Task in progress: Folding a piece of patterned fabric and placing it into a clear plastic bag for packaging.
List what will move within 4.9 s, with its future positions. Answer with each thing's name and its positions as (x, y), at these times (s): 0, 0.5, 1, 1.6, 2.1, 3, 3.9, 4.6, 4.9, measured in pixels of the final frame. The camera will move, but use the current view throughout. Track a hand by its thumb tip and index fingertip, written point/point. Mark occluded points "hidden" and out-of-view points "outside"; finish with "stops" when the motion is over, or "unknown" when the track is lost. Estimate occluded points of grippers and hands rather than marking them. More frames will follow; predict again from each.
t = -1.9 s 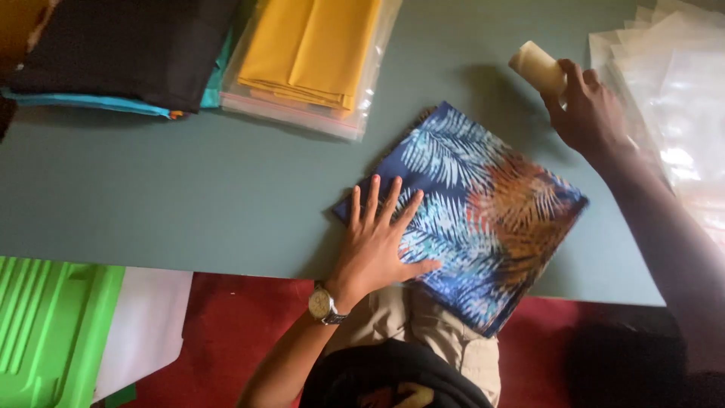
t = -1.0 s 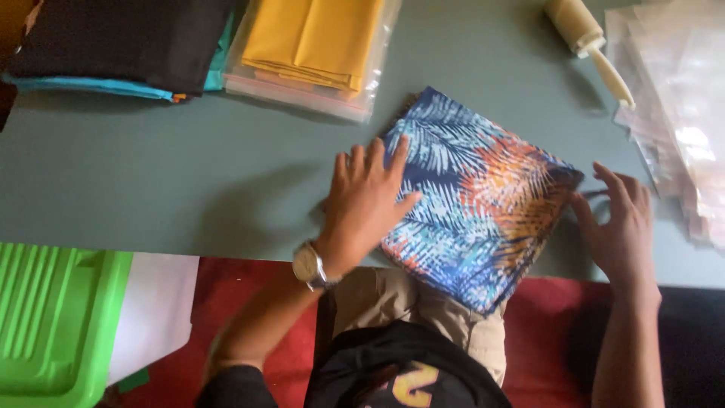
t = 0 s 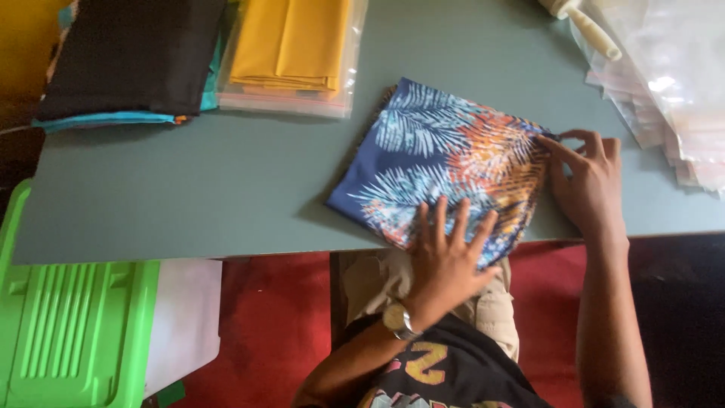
blue and orange leaf-patterned fabric: (444, 173) (445, 181) (451, 182) (456, 185) (454, 184) (449, 184) (443, 172) (448, 166) (460, 157)
left hand: (503, 273)/(493, 211) (478, 232)/(455, 174) (409, 197)/(370, 157) (431, 248)/(404, 251) (406, 224)/(398, 189) (379, 210)/(359, 173) (469, 115)/(477, 71) (477, 79)/(474, 69) (466, 64)/(462, 63)
right hand: (556, 157)/(540, 138) (532, 165)/(558, 124) (530, 163)/(553, 151) (439, 96)/(441, 33) (470, 189)/(479, 145) (478, 158)/(484, 119) (538, 209)/(554, 214) (525, 216)/(567, 199) (562, 191)/(601, 197)

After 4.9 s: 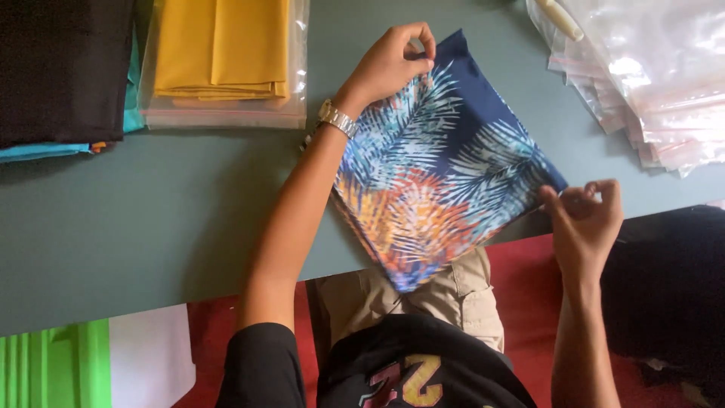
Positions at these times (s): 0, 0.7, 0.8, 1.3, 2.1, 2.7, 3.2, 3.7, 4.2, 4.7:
blue and orange leaf-patterned fabric: (436, 164) (438, 158) (436, 162) (437, 160) (439, 175) (456, 173) (453, 181) (444, 171) (458, 172) (457, 169)
left hand: (433, 61)/(430, 62) (419, 73)/(445, 54) (412, 75)/(437, 62) (413, 76)/(429, 55) (422, 71)/(427, 68) (481, 65)/(488, 59) (508, 94)/(516, 56) (448, 137)/(442, 85) (426, 169)/(410, 99) (422, 181)/(401, 103)
right hand: (543, 190)/(583, 196) (531, 187)/(571, 183) (525, 192)/(569, 184) (516, 190)/(523, 168) (525, 199)/(534, 183) (540, 217)/(550, 202) (545, 219)/(606, 171) (484, 232)/(493, 175) (460, 154)/(469, 93) (440, 145)/(455, 85)

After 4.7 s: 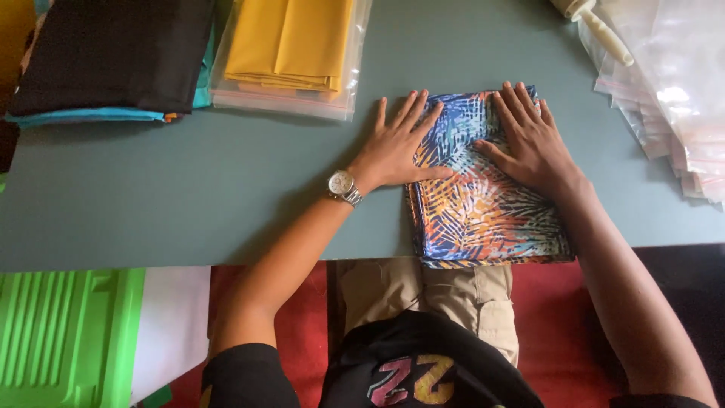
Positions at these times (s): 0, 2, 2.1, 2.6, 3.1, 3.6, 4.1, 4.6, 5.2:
blue and orange leaf-patterned fabric: (487, 178) (456, 198) stops
clear plastic zip bag: hidden outside outside (427, 22) (470, 8) (479, 16) (472, 16) (467, 28) (448, 40)
folded yellow fabric in plastic packaging: (290, 45) (290, 45) (290, 45) (290, 45) (286, 10) (276, 15) (281, 16) (289, 14) (289, 14)
left hand: (453, 180)/(442, 106) (423, 192)/(413, 146) (433, 176)/(419, 133) (430, 100)/(421, 31) (366, 92)/(330, 44) (313, 71)/(302, 38) (288, 49)/(285, 32) (416, 95)/(402, 36) (423, 132)/(423, 82)
right hand: (474, 148)/(495, 94) outside outside (458, 75)/(475, 71) (497, 83)/(502, 59) (499, 82)/(503, 69) (512, 52)/(522, 33) (472, 86)/(462, 48) (446, 98)/(435, 79)

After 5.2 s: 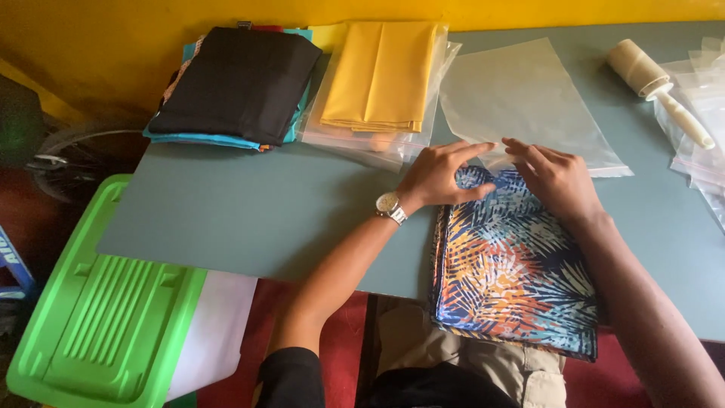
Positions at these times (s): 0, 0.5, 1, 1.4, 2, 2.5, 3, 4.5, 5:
clear plastic zip bag: (523, 111) (504, 105) (505, 105) (511, 105) (508, 119) (513, 116) (516, 116) (504, 112) (514, 112)
left hand: (491, 189)/(494, 144) (448, 130)/(457, 116) (451, 129)/(456, 116) (473, 141)/(452, 131) (491, 159)/(468, 102) (502, 174)/(469, 100) (490, 149)/(478, 110) (455, 140)/(467, 97) (451, 132)/(465, 116)
right hand: (515, 160)/(506, 142) (539, 148)/(532, 128) (534, 152)/(530, 149) (525, 158)/(532, 152) (494, 174)/(521, 170) (507, 163)/(546, 153) (543, 153)/(545, 150) (554, 161)/(506, 138) (554, 131)/(569, 110)

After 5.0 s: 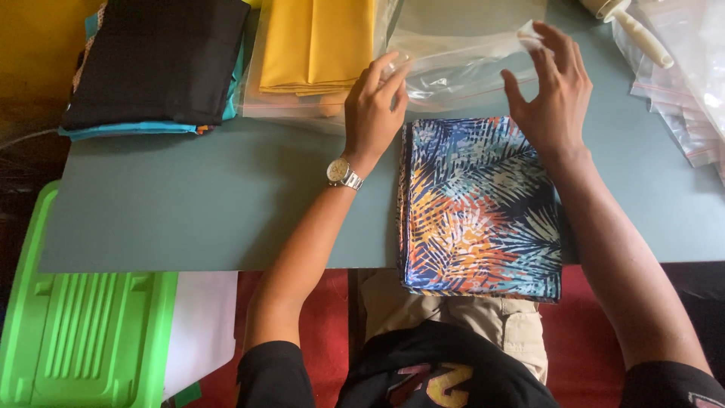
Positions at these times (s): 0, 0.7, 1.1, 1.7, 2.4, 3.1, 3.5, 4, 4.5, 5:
blue and orange leaf-patterned fabric: (479, 207) (479, 207) (479, 207) (479, 207) (479, 207) (479, 207) (479, 207) (480, 207) (471, 188) (472, 193)
clear plastic zip bag: (462, 51) (467, 38) (462, 40) (467, 45) (456, 44) (463, 47) (477, 48) (476, 49) (476, 39) (470, 34)
folded yellow fabric in plastic packaging: (319, 45) (319, 45) (319, 45) (309, 42) (299, 48) stops
left hand: (398, 83)/(410, 63) (409, 87)/(405, 94) (403, 88)/(417, 59) (411, 102)/(421, 70) (395, 97)/(411, 85) (391, 95)/(400, 57) (410, 102)/(429, 80) (404, 99)/(428, 85) (403, 108)/(431, 80) (429, 106)/(439, 82)
right hand: (507, 69)/(520, 41) (522, 75)/(520, 45) (537, 77)/(519, 66) (530, 84)/(541, 48) (503, 95)/(501, 80) (462, 99)/(454, 79) (446, 132)/(459, 118) (447, 142)/(460, 122) (464, 114)/(470, 93) (461, 120)/(466, 86)

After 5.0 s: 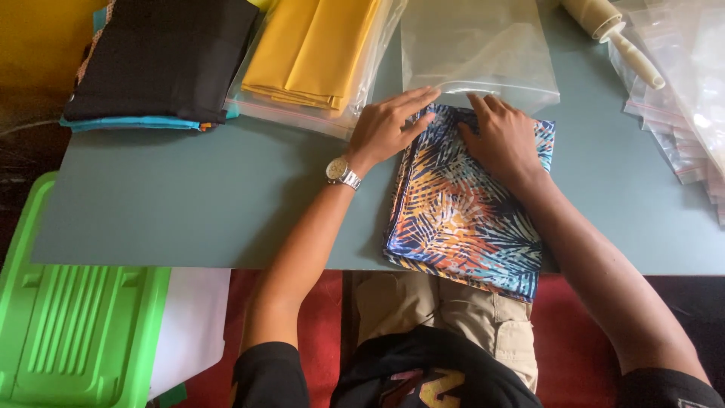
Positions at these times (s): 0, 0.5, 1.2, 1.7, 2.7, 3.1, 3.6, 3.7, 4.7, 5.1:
blue and orange leaf-patterned fabric: (471, 201) (469, 202) (469, 203) (476, 189) (481, 188) (482, 186) (482, 187) (483, 186) (473, 170) (472, 165)
clear plastic zip bag: (476, 48) (472, 44) (467, 53) (466, 48) (475, 53) (473, 52) (475, 54) (473, 54) (461, 46) (456, 40)
left hand: (433, 114)/(444, 92) (431, 120)/(439, 117) (417, 119)/(442, 120) (411, 113)/(449, 92) (430, 119)/(445, 114) (422, 130)/(423, 111) (415, 119)/(415, 122) (413, 118)/(414, 122) (430, 125)/(446, 120) (415, 112)/(424, 89)
right hand: (462, 129)/(469, 97) (487, 114)/(487, 104) (529, 127)/(553, 148) (528, 114)/(539, 111) (530, 103)/(543, 80) (528, 116)/(536, 97) (524, 121)/(546, 105) (525, 117)/(545, 102) (437, 156)/(449, 113) (440, 146)/(451, 103)

